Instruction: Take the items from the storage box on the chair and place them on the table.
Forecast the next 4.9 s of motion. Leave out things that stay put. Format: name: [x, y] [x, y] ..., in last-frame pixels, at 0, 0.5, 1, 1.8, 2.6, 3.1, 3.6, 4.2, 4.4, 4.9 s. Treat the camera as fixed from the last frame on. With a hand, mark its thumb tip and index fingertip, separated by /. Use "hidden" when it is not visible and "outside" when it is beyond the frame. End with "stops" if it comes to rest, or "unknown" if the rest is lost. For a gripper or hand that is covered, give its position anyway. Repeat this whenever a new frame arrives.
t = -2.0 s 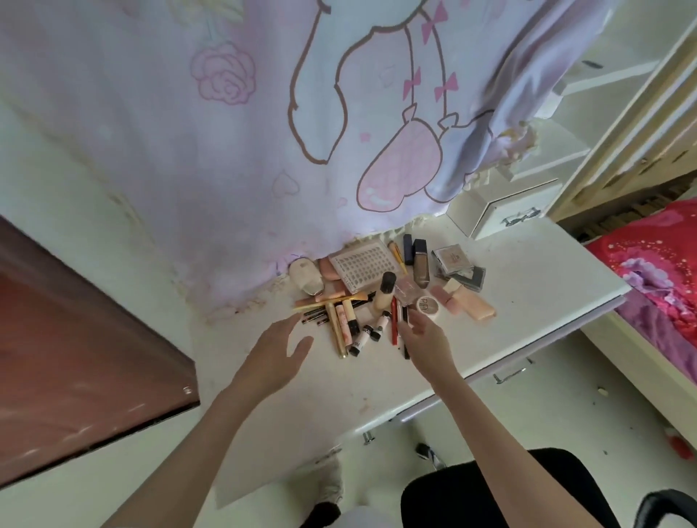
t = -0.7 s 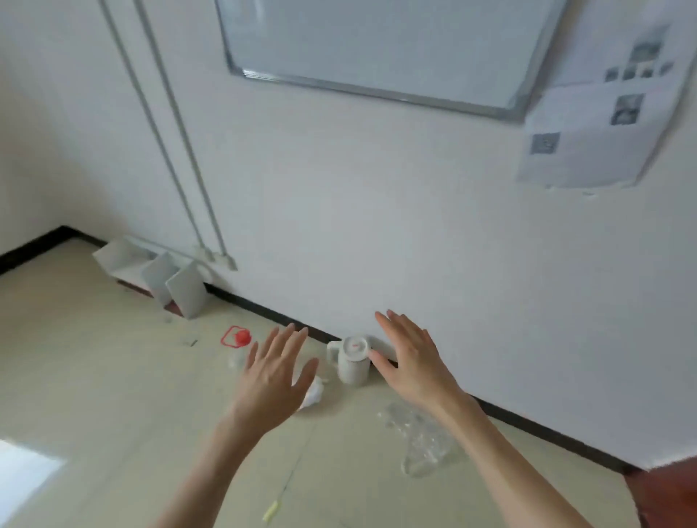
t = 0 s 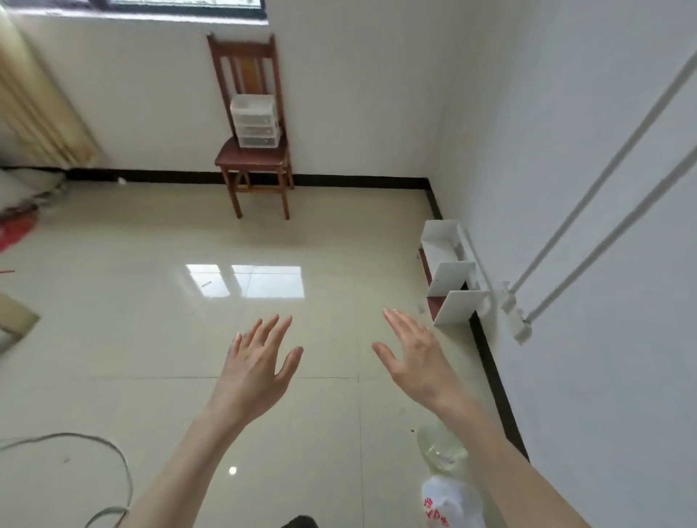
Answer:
clear plastic drawer: [258, 142] [258, 142] [258, 142] [258, 142] [258, 142] [244, 141] stops
left hand: [299, 344]/[287, 309] [214, 199]/[210, 191] [219, 142]/[214, 132] [208, 88]/[203, 82] [232, 106]/[232, 114] [233, 124]/[243, 130] [234, 124]/[247, 135] [227, 132]/[243, 142] [228, 134]/[243, 142] [235, 127]/[236, 129]
right hand: [374, 339]/[382, 304] [262, 198]/[268, 179] [253, 136]/[256, 125] [231, 82]/[233, 75] [238, 96]/[238, 90] [242, 120]/[239, 112] [239, 117]/[239, 113] [238, 119]/[236, 111] [231, 120]/[229, 115] [251, 132]/[253, 131]

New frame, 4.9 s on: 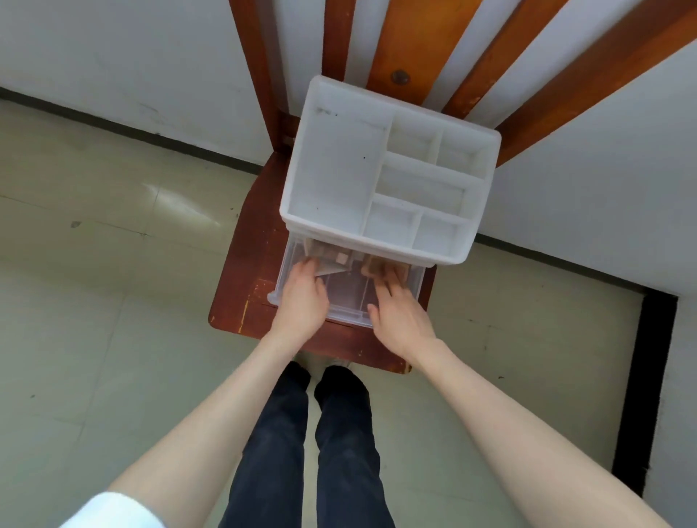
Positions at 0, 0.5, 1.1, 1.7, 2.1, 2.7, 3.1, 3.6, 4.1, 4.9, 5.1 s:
clear plastic drawer: [346, 287] [346, 287] [346, 287] [346, 287] [346, 287] [346, 287] [353, 275] [361, 257] [364, 256] [367, 287] [367, 287]
peach four-pan makeup palette: [384, 269] [377, 281] [370, 289] [369, 290] [371, 292] [424, 323] [442, 298] [442, 293] [455, 282] [546, 408] outside
stack of clear eyeshadow palettes: [330, 258] [359, 267] [355, 268] [359, 269] [352, 272] [282, 298] [287, 274] [297, 251] [301, 250] [435, 453] hidden
left hand: [317, 273]/[317, 251] [331, 280]/[320, 265] [353, 268]/[324, 266] [352, 267]/[318, 259] [346, 267]/[326, 267] [267, 287]/[273, 288] [266, 267]/[283, 265] [277, 261]/[295, 249] [281, 256]/[294, 243] [352, 327]/[357, 319] [479, 411]/[476, 402]
right hand: [370, 298]/[374, 263] [374, 297]/[380, 269] [371, 305]/[386, 266] [363, 301]/[387, 264] [382, 295]/[388, 267] [433, 327]/[428, 321] [444, 312]/[430, 303] [443, 302]/[431, 290] [449, 292]/[432, 276] [557, 424]/[560, 449] outside

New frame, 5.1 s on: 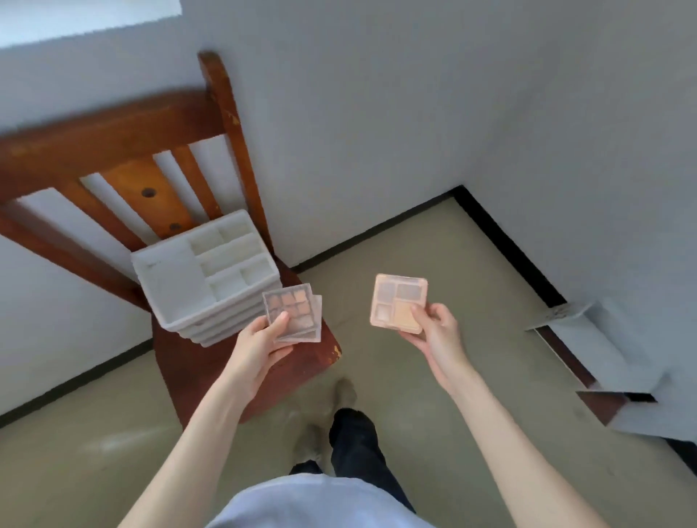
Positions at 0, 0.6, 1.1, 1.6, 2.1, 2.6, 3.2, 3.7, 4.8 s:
peach four-pan makeup palette: [399, 303] outside outside hidden hidden hidden hidden hidden hidden
stack of clear eyeshadow palettes: [292, 312] outside outside hidden hidden hidden hidden hidden hidden
left hand: [288, 314]/[295, 314] outside outside unknown
right hand: [413, 308]/[411, 310] outside unknown

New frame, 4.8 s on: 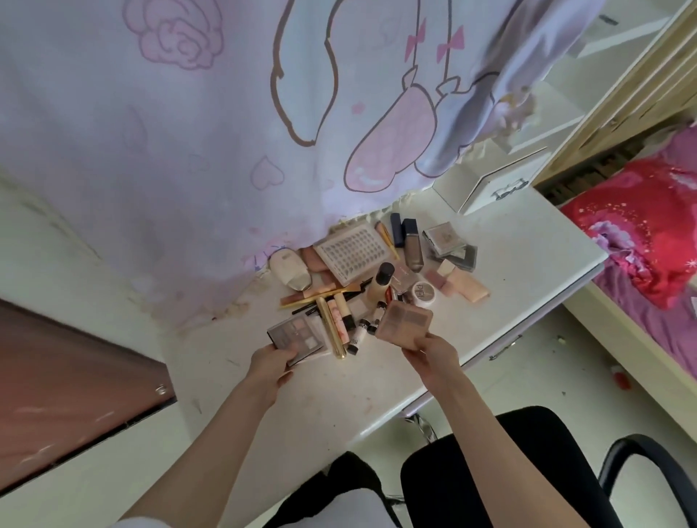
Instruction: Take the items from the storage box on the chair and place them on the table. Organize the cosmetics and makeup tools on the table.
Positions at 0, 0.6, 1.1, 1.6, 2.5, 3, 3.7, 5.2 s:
stack of clear eyeshadow palettes: [297, 339] [295, 324] stops
clear false eyelash case: [354, 253] [354, 253] [354, 253] [352, 250] [437, 238] [580, 263] [603, 225] [603, 189]
left hand: [297, 348]/[295, 345] [288, 333]/[273, 328] [327, 272]/[316, 268] [334, 257]/[326, 260] [396, 240]/[399, 224] [561, 202]/[600, 191] [624, 152]/[635, 159] [624, 177]/[672, 164]
right hand: [414, 346]/[413, 334] [418, 317]/[420, 310] [410, 265]/[405, 265] [371, 240]/[364, 230] [494, 221]/[454, 235] [660, 277]/[557, 269] [696, 229]/[618, 197] [633, 180]/[590, 145]

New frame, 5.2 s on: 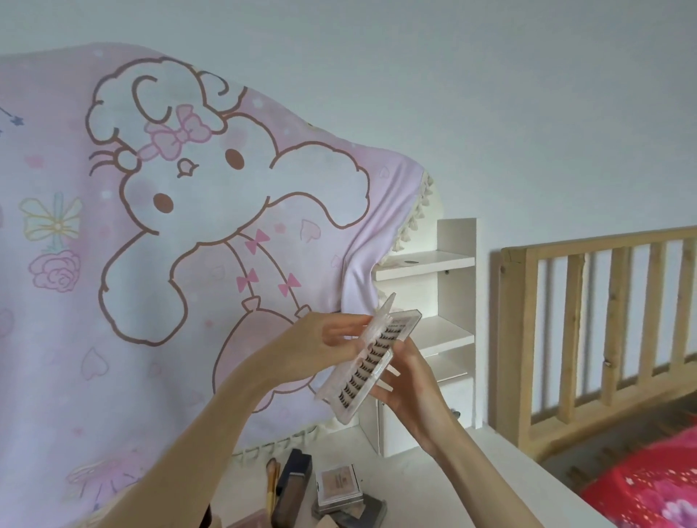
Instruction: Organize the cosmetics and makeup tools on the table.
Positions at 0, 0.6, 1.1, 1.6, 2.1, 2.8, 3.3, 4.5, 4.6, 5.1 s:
peach four-pan makeup palette: outside outside outside outside outside outside outside [238, 523] [265, 485] [276, 456]
stack of clear eyeshadow palettes: outside outside outside outside outside outside outside outside outside [220, 505]
clear false eyelash case: [370, 361] [443, 463] [449, 488] [450, 489] [454, 482] [471, 471] stops
left hand: [366, 342]/[386, 320] [420, 384]/[431, 387] [434, 399]/[443, 391] [437, 421]/[439, 399] [449, 425]/[440, 393] outside/[348, 522] outside outside outside [230, 508]/[220, 482]
right hand: [383, 346]/[368, 327] [489, 467]/[479, 445] [478, 496]/[509, 460] [461, 502]/[507, 452] [462, 498]/[507, 455] outside outside [248, 508]/[234, 507] [272, 475]/[260, 471] [287, 445]/[279, 447]

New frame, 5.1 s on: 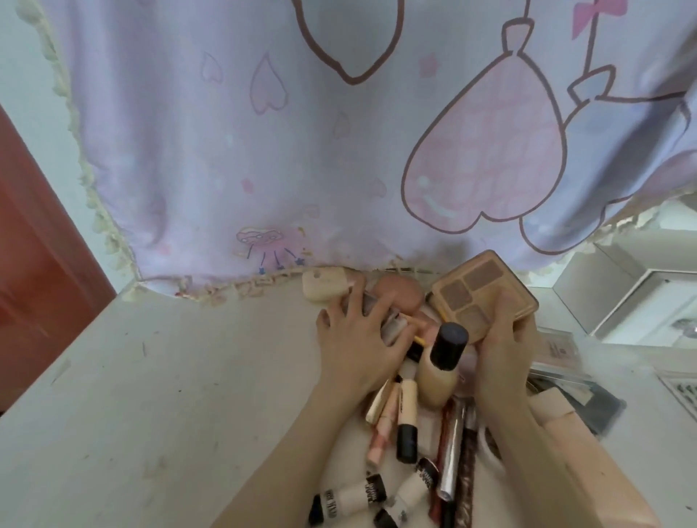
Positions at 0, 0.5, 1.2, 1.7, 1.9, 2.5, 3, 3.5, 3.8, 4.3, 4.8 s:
peach four-pan makeup palette: [482, 296] [491, 294] [374, 310] [265, 353] [253, 361] [174, 383] [146, 335] [160, 302] [158, 297] stops
cream oval cosmetic bottle: [326, 284] [326, 284] [326, 284] [326, 284] [326, 284] [326, 284] [326, 284] [326, 284] [326, 284] [326, 284] [306, 289]
gold cosmetic tube: [380, 401] [401, 369] stops
pink lip gloss tube: [383, 430] [387, 414] stops
beige concealer tube with black cap: [407, 420] [425, 430] [425, 430] [425, 430] [425, 430] [425, 430] [425, 430] hidden hidden hidden hidden
short makeup stick with black ends: [347, 499] [384, 498] stops
short makeup stick with black ends: [406, 494] outside stops
left hand: [407, 328]/[390, 295] [392, 312]/[379, 275] [373, 387]/[362, 299] [277, 431]/[272, 341] [238, 419]/[269, 348] [131, 379]/[177, 346] [109, 267]/[138, 270] [141, 233]/[148, 222] [132, 246]/[148, 231] [120, 253]/[126, 240] [227, 355]/[228, 315]
right hand: [507, 289]/[493, 286] [514, 290]/[501, 281] [422, 252]/[370, 271] [271, 326]/[239, 339] [243, 370]/[238, 353] [168, 390]/[190, 339] [163, 362]/[163, 320] [170, 318]/[193, 277] [167, 314]/[199, 273] [172, 323]/[202, 287] [300, 304]/[319, 270]

